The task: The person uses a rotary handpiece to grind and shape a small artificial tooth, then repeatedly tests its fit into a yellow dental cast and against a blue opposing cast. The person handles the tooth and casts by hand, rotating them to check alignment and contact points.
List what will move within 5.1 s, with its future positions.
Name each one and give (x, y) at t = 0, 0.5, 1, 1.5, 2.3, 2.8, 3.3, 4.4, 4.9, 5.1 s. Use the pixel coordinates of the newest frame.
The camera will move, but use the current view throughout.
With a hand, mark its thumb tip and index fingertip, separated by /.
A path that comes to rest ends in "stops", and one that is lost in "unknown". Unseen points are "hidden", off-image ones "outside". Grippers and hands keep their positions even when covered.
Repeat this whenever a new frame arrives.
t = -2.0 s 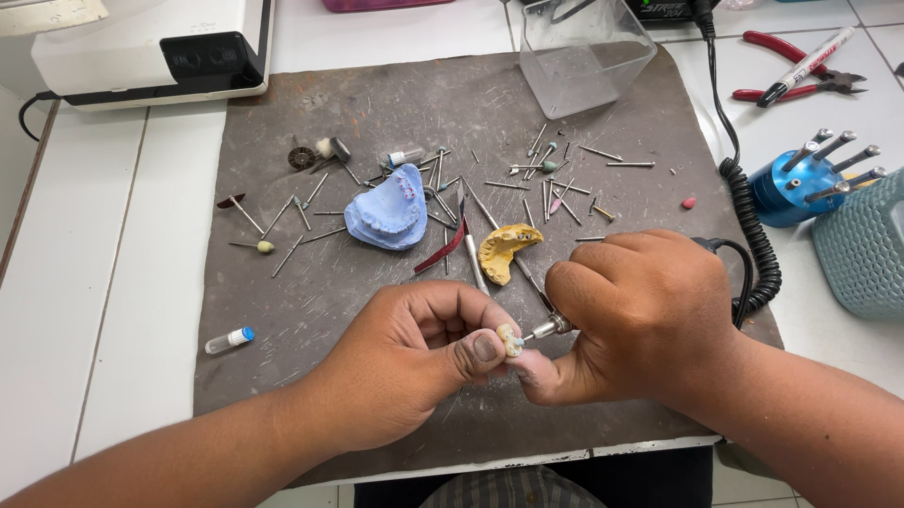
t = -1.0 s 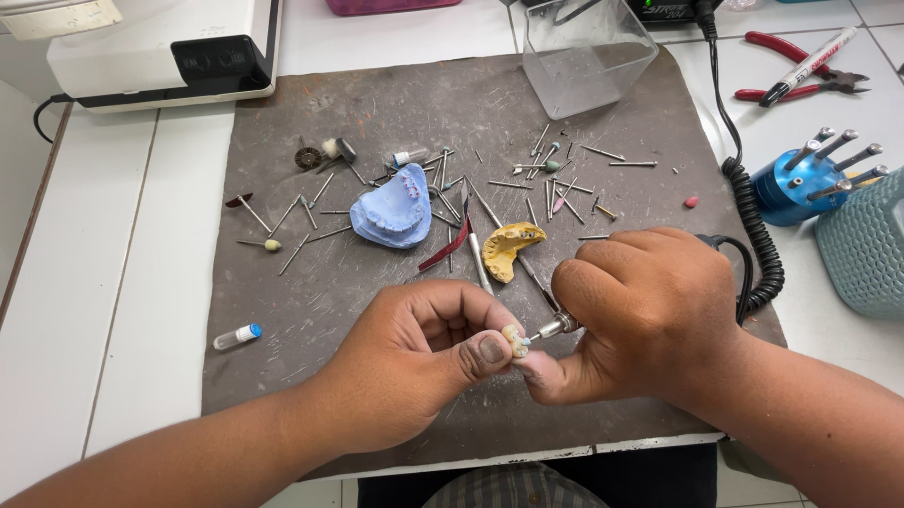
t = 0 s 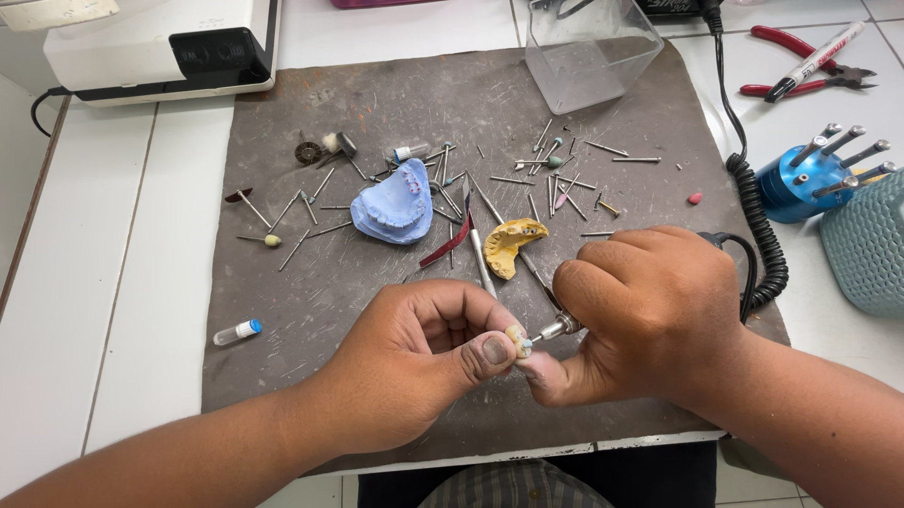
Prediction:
small ivory artificial tooth: (518, 340) (517, 340) (514, 339) (513, 338) (515, 338) (516, 338) (516, 337) (514, 344) (513, 362) (514, 363)
left hand: (509, 349)/(515, 345) (508, 348)/(514, 347) (507, 346)/(509, 347) (508, 344)/(508, 346) (509, 342)/(516, 345) (510, 345)/(516, 344) (510, 343)/(514, 345) (507, 345)/(515, 345) (501, 363)/(497, 347) (502, 359)/(503, 346)
right hand: (509, 349)/(601, 313) (507, 348)/(598, 313) (504, 350)/(586, 303) (507, 348)/(594, 306) (511, 349)/(597, 308) (507, 350)/(596, 307) (508, 349)/(599, 308) (507, 350)/(599, 308) (515, 355)/(607, 317) (511, 351)/(602, 316)

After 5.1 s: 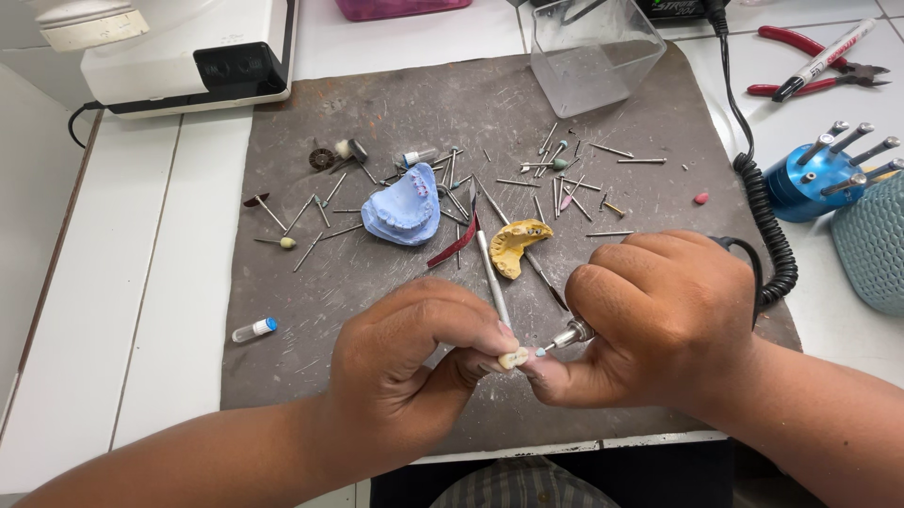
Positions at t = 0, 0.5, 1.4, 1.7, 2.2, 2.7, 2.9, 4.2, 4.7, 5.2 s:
left hand: (503, 355)/(501, 342) (498, 359)/(497, 359) (495, 357)/(496, 342) (510, 370)/(520, 368) (510, 363)/(519, 365) (514, 362)/(516, 363) stops
right hand: (511, 348)/(602, 313) (509, 351)/(608, 331) (508, 354)/(609, 325) (521, 363)/(620, 318) (515, 370)/(606, 318) (516, 365)/(607, 321) (514, 366)/(608, 323) (515, 369)/(607, 319) stops

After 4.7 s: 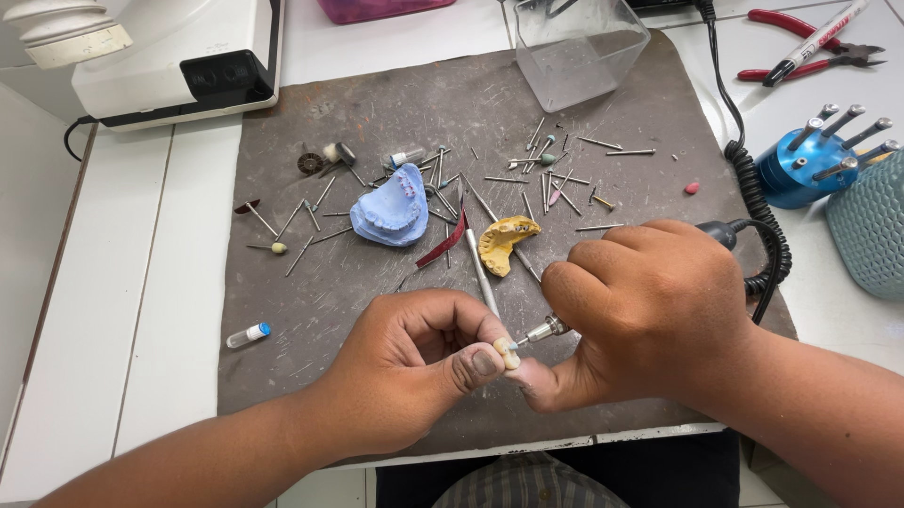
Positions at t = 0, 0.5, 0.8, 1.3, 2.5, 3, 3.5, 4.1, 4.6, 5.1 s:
small ivory artificial tooth: (506, 353) (507, 352) (506, 359) (511, 376) (508, 377) (510, 388) (511, 389) (510, 363) stops
black corded rotary handpiece: (551, 326) (551, 326) (552, 327) (553, 338) (549, 341) (547, 345) (547, 347) (560, 337) (550, 337) (550, 331)
left hand: (495, 358)/(502, 356) (495, 359)/(502, 353) (496, 362)/(504, 363) (498, 376)/(512, 380) (499, 380)/(505, 378) (504, 387)/(506, 384) (505, 385)/(509, 386) (496, 379)/(488, 353) (495, 381)/(492, 352) (487, 376)/(487, 348)
right hand: (498, 361)/(593, 309) (497, 366)/(589, 306) (500, 367)/(593, 310) (504, 381)/(598, 323) (497, 389)/(593, 320) (503, 385)/(586, 325) (506, 388)/(585, 326) (514, 373)/(595, 330) (520, 365)/(586, 321) (513, 360)/(589, 318)

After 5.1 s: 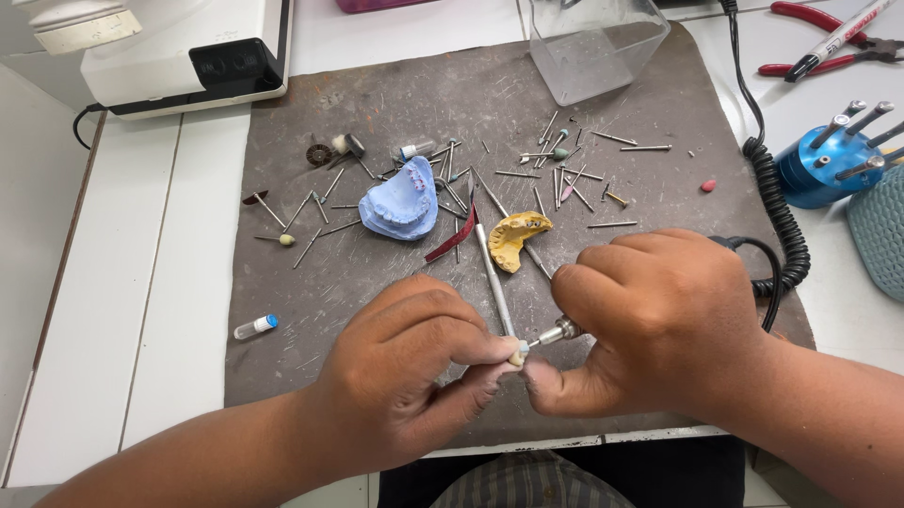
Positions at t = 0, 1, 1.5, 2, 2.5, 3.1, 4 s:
small ivory artificial tooth: (516, 357) (527, 380) stops
left hand: (498, 375)/(498, 346) (511, 377)/(524, 384) (510, 378)/(524, 379) (515, 378)/(526, 378) (513, 377)/(521, 376) stops
right hand: (524, 358)/(604, 317) (523, 377)/(617, 329) (528, 377)/(611, 339) (524, 377)/(605, 340) (527, 380)/(608, 340) (527, 380)/(610, 339) (527, 376)/(604, 324)

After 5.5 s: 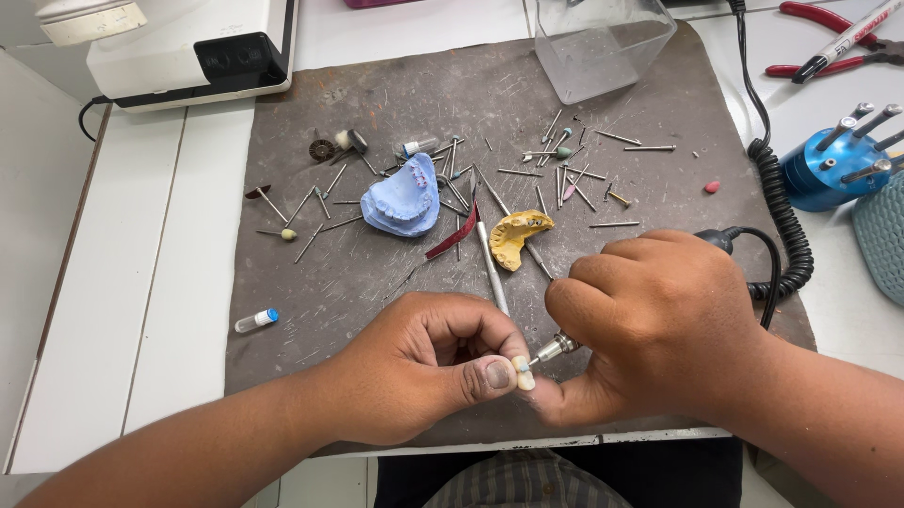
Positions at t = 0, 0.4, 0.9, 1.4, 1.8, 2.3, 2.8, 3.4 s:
small ivory artificial tooth: (523, 373) (522, 371) (524, 373) (519, 375) (519, 369) (519, 365) (519, 362) (512, 355)
black corded rotary handpiece: (561, 343) (559, 342) (560, 342) (561, 343) (566, 341) (566, 341) (564, 340) (563, 319)
left hand: (512, 372)/(518, 377) (508, 371)/(518, 377) (508, 372)/(517, 379) (505, 376)/(515, 375) (513, 376)/(504, 357) (512, 372)/(502, 356) (512, 372)/(502, 356) (495, 367)/(489, 349)
right hand: (522, 374)/(601, 330) (526, 368)/(601, 327) (527, 370)/(602, 326) (526, 367)/(602, 325) (532, 356)/(597, 316) (538, 351)/(601, 321) (529, 357)/(597, 319) (527, 346)/(609, 307)

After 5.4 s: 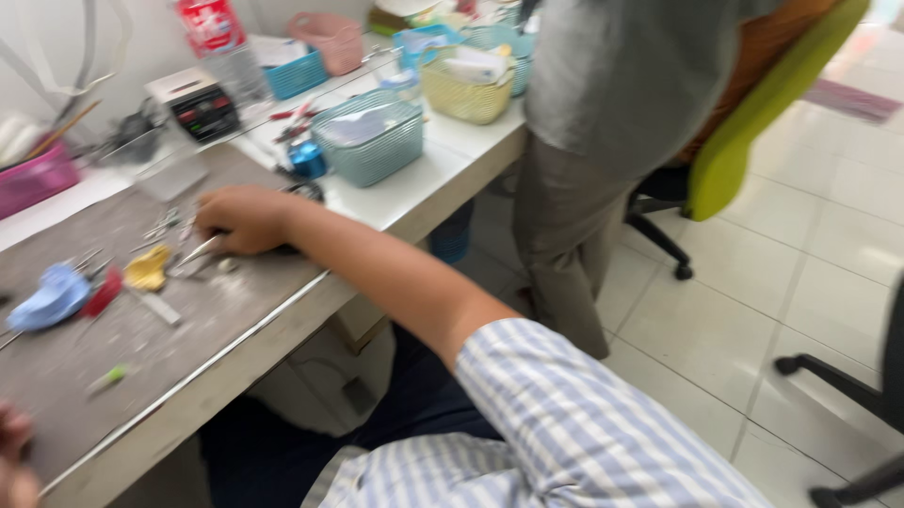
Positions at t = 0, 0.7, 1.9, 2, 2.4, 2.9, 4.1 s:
small ivory artificial tooth: hidden (122, 425) (324, 477) (326, 482) (336, 492) (338, 490) (351, 477)
black corded rotary handpiece: (208, 246) (229, 241) stops
left hand: (3, 400)/outside (110, 443)/(117, 419) outside/(301, 481) outside/(301, 488) outside/(311, 488) outside/(313, 493) (335, 503)/(350, 469)
right hand: (208, 253)/(212, 245) (250, 243)/(243, 225) (334, 472)/(327, 447) (335, 475)/(327, 451) (342, 478)/(328, 466) (349, 477)/(332, 459) (369, 499)/(372, 455)

